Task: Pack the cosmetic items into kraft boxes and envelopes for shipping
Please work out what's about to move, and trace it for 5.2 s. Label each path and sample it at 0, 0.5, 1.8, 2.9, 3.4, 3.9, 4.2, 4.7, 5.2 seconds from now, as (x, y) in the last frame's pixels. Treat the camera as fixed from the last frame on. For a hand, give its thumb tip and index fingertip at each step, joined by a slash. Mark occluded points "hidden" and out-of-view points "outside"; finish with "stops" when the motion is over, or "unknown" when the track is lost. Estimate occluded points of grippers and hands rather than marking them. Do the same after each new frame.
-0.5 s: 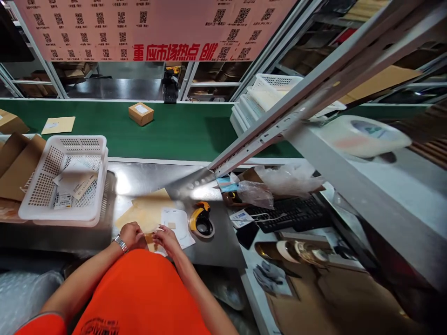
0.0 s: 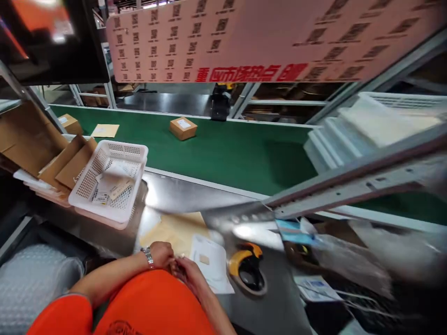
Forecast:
small kraft envelope: (159, 249) (164, 252) (159, 232) stops
flat white plastic pouch: (210, 263) (210, 263) (204, 263) (210, 272) (210, 276) (205, 273) (207, 272) (204, 270) (201, 264)
clear bag with tan cosmetic item: (119, 183) (119, 183) (119, 179) (198, 248) (207, 259) (204, 260) (203, 261) (202, 259) (200, 256)
left hand: (171, 263)/(170, 261) (162, 248)/(163, 250) (121, 190)/(118, 183) (185, 242)/(189, 237) (194, 248)/(194, 241) unknown

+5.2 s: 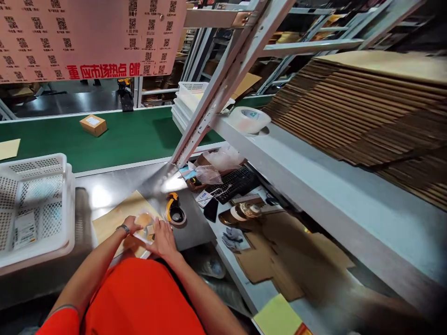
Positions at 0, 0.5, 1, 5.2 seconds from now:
large kraft envelope: (131, 212) (131, 212) (131, 212) (138, 224)
small kraft envelope: (108, 230) (110, 229) (115, 223) hidden
left hand: (143, 228)/(141, 226) (120, 251)/(120, 246) (124, 234)/(125, 236) (148, 247)/(152, 247)
right hand: (146, 242)/(153, 218) (154, 240)/(158, 227) (155, 248)/(162, 221) (152, 251)/(145, 252)

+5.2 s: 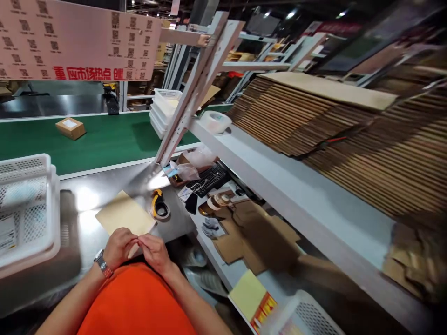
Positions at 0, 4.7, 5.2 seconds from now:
large kraft envelope: (126, 219) (116, 217) (114, 218)
left hand: (136, 238)/(139, 238) (136, 239)/(127, 228) (125, 237)/(125, 227)
right hand: (140, 241)/(133, 244) (310, 333)/(313, 326) (136, 245)/(132, 231)

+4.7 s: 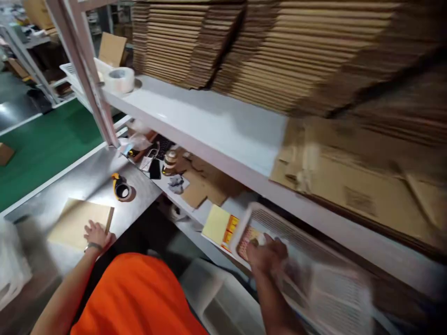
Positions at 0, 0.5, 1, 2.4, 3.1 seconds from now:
large kraft envelope: (80, 223) (80, 225) (80, 233) (78, 220) (57, 228)
white shipping label: hidden outside outside outside (72, 235)
left hand: (108, 232)/(97, 227) (97, 236)/(96, 226) (94, 257)/(99, 246) outside (80, 240)/(86, 244)
right hand: (251, 233)/(254, 226) (107, 238)/(101, 228) (101, 232)/(103, 217) (72, 236)/(80, 230) (83, 237)/(85, 240)

